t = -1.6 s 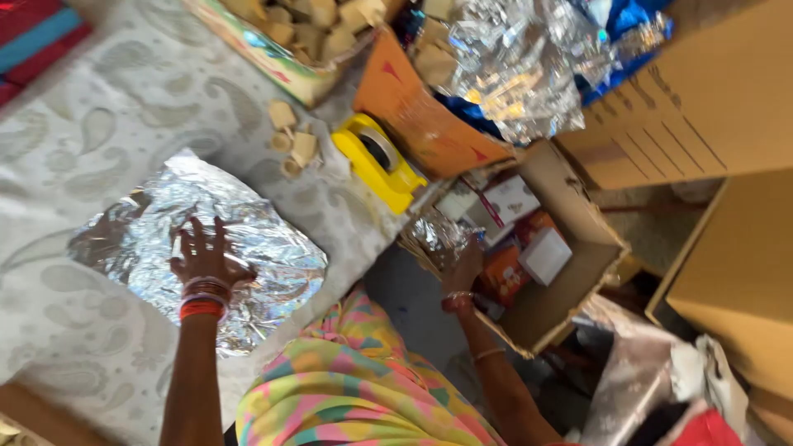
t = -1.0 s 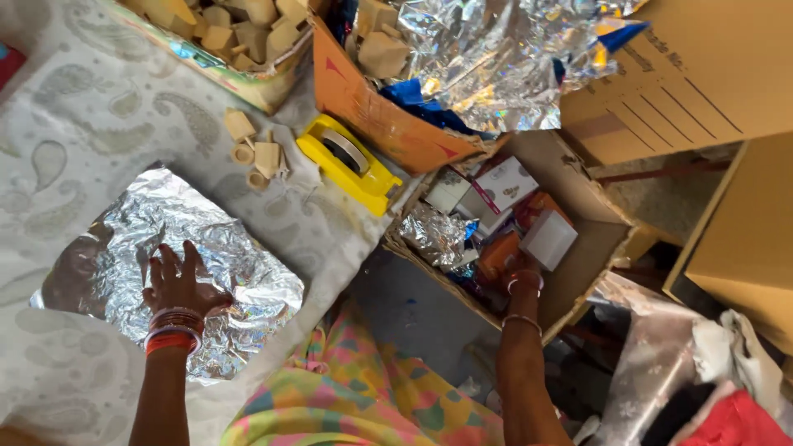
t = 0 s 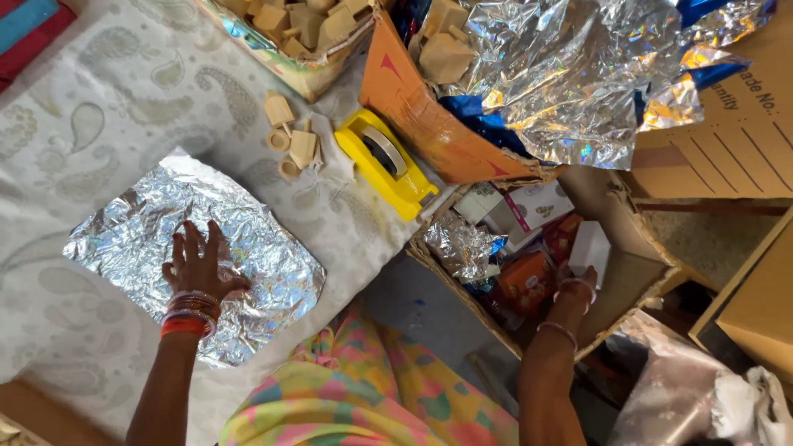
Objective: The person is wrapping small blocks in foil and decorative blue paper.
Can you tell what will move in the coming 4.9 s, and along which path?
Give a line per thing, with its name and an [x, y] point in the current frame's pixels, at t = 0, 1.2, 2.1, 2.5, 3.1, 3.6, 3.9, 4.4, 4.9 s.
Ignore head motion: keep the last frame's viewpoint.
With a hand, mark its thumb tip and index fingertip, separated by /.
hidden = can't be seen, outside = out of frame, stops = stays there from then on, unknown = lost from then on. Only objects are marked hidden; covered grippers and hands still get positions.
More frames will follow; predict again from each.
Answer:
white box base: [589, 253] [231, 292] [260, 274] [262, 269] [262, 269] [262, 253] [277, 246] [235, 262] [236, 263]
orange printed box lid: [525, 281] [525, 281] [525, 281] [557, 264] [556, 280] [611, 280] [460, 246] [241, 250] [237, 258]
left hand: [252, 290]/[211, 224] [166, 288]/[179, 276] [216, 273]/[206, 263] [228, 271]/[205, 260] [225, 267]/[208, 263] [220, 259]/[200, 249] [238, 268]/[218, 257] [228, 287]/[218, 275] [222, 286]/[226, 275]
right hand: [583, 282]/[576, 271] [276, 318]/[279, 271] [500, 299]/[500, 291] [568, 275]/[578, 271] [608, 275]/[597, 269] [637, 301]/[612, 281] [471, 283]/[464, 254] [247, 306]/[227, 252] [253, 312]/[226, 261]

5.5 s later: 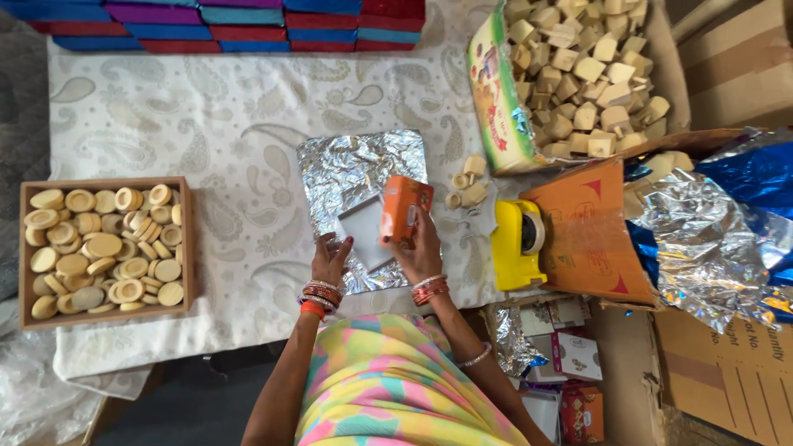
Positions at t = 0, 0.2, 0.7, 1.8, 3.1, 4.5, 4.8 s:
orange printed box lid: [404, 211] [434, 229] [501, 197] [538, 177] stops
wooden block with peg: [473, 195] [473, 195] [473, 195] [473, 195] [467, 200] [359, 221] [359, 217]
left hand: [348, 240]/[335, 234] [360, 245]/[331, 219] [352, 245]/[332, 222] [356, 245]/[340, 229] [360, 255]/[340, 226] [362, 262]/[347, 227] [362, 260]/[346, 228]
right hand: [385, 240]/[413, 199] [453, 243]/[436, 233] [505, 215]/[507, 210] [487, 208]/[507, 208] [474, 209]/[477, 190] [367, 231]/[362, 207] [378, 221]/[375, 200]

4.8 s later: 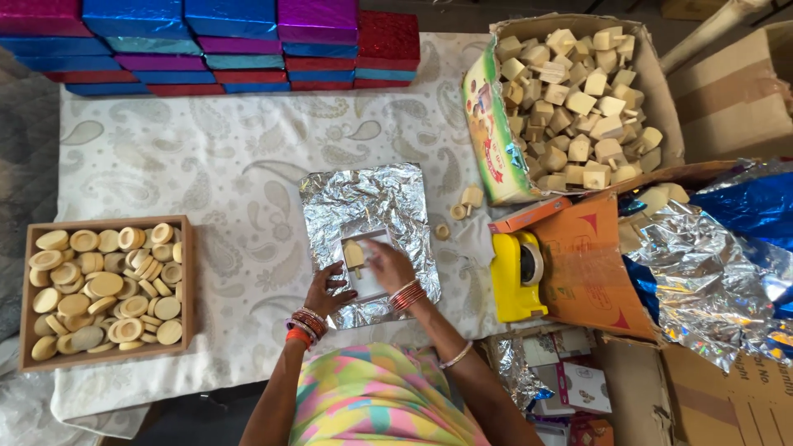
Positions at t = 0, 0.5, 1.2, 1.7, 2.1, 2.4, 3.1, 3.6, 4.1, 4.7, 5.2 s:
wooden block with peg: [472, 197] [436, 221] [368, 266] [361, 285] stops
small wooden disc: [458, 212] [458, 212] [458, 212] [458, 212] [458, 212] [458, 212] [450, 211] [369, 251] stops
small wooden disc: [442, 232] [442, 232] [442, 232] [442, 232] [442, 232] [442, 232] [442, 232] [442, 232] [440, 227] [383, 255] [378, 267]
right hand: [372, 257]/[369, 236] [463, 207]/[466, 183] [383, 273]/[369, 244] [376, 290]/[356, 266] [380, 284]/[365, 273] [386, 265]/[375, 259] [448, 219]/[443, 193] [372, 262]/[364, 243] [440, 226]/[437, 210] [387, 261]/[392, 239] [386, 270]/[371, 253]

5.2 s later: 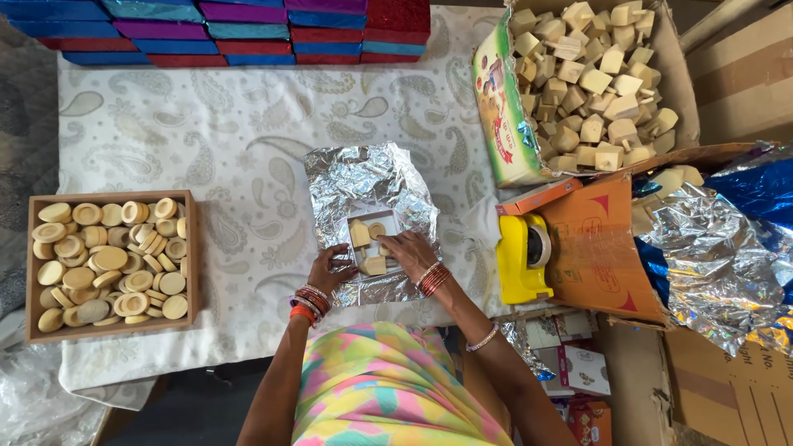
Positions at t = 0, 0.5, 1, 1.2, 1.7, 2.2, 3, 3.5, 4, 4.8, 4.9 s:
white box base: [375, 244] [376, 246] [379, 247] [379, 248] [375, 247] [375, 247] [373, 248] [353, 251] [350, 251] hidden hidden
orange printed box lid: [539, 197] [539, 197] [539, 197] [539, 197] [539, 197] [543, 199] [397, 217] [379, 235] [375, 239] [378, 246] [379, 246]
left hand: [356, 272]/[348, 247] [356, 273]/[349, 247] [354, 267]/[350, 245] [347, 259]/[343, 239] [331, 259]/[313, 239] [327, 254]/[316, 236] [345, 251]/[337, 235] [342, 250]/[342, 243] [349, 257]/[345, 247] [357, 266]/[349, 253] [357, 266]/[349, 256]
right hand: [394, 253]/[379, 236] [396, 252]/[381, 247] [403, 250]/[396, 242] [403, 253]/[396, 245] [422, 239]/[422, 229] [503, 200]/[548, 215] [398, 247]/[402, 222] [379, 263]/[374, 240] [376, 279]/[368, 263] [404, 267]/[406, 255] [403, 268]/[406, 256]

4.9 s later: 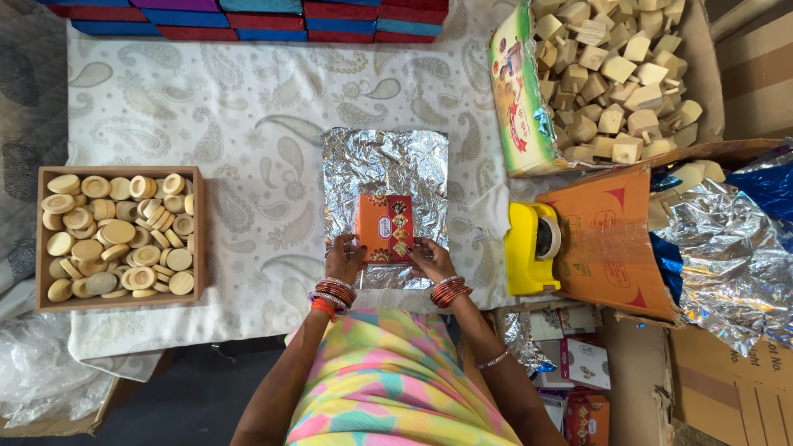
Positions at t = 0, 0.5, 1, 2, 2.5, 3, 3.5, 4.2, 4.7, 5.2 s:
silver and blue foil sheet: [385, 204] [385, 204] [385, 204] [385, 204] [385, 204] [385, 204] [399, 191] [439, 176] [426, 210] [368, 212]
orange printed box lid: [387, 229] [386, 229] [385, 231] [381, 234] [382, 237] [384, 231] [379, 248] [384, 230] [404, 210] [404, 210]
left hand: [364, 249]/[356, 237] [362, 251]/[358, 250] [363, 252]/[360, 257] [361, 257]/[348, 243] [358, 253]/[355, 232] [366, 248]/[358, 222] [354, 243]/[359, 227] [368, 218]/[374, 203] [375, 213]/[372, 159] [326, 171]/[324, 173]
right hand: [410, 252]/[413, 240] [411, 255]/[413, 243] [410, 257]/[412, 244] [408, 259]/[414, 236] [401, 253]/[411, 229] [404, 249]/[412, 229] [440, 199]/[449, 194] [398, 208]/[388, 191] [367, 225]/[360, 208] [379, 269]/[377, 236]

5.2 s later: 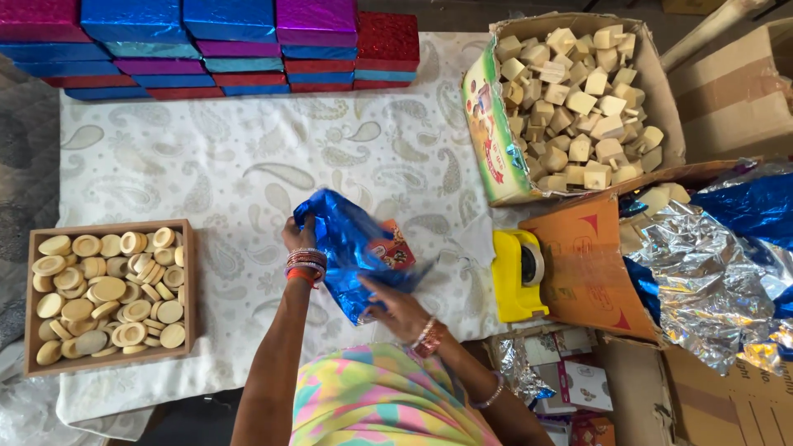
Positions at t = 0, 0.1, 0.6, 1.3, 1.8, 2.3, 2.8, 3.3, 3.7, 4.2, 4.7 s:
silver and blue foil sheet: [351, 254] [367, 268] [377, 252] [379, 241] [369, 243] [378, 248] [373, 254] [374, 257] [372, 253] [385, 263] [373, 267]
white box base: hidden hidden hidden hidden hidden hidden hidden hidden hidden [394, 243] [373, 262]
orange printed box lid: [389, 248] [389, 248] hidden hidden hidden hidden hidden hidden hidden [391, 264] [381, 296]
left hand: [311, 213]/[309, 215] [311, 217]/[307, 221] [317, 203]/[316, 199] [323, 204]/[310, 193] [386, 262]/[359, 220] [381, 240]/[366, 226] [371, 239]/[365, 232] [373, 233]/[364, 239] [367, 234]/[360, 240] [349, 233]/[351, 232] [342, 258]/[344, 271]
right hand: [366, 308]/[362, 275] [401, 292]/[403, 272] [420, 267]/[402, 258] [377, 276]/[368, 225] [373, 278]/[363, 232] [388, 295]/[394, 276] [402, 283]/[391, 285] [413, 271]/[394, 278] [424, 264]/[394, 273] [442, 245]/[422, 238] [429, 257]/[414, 257]

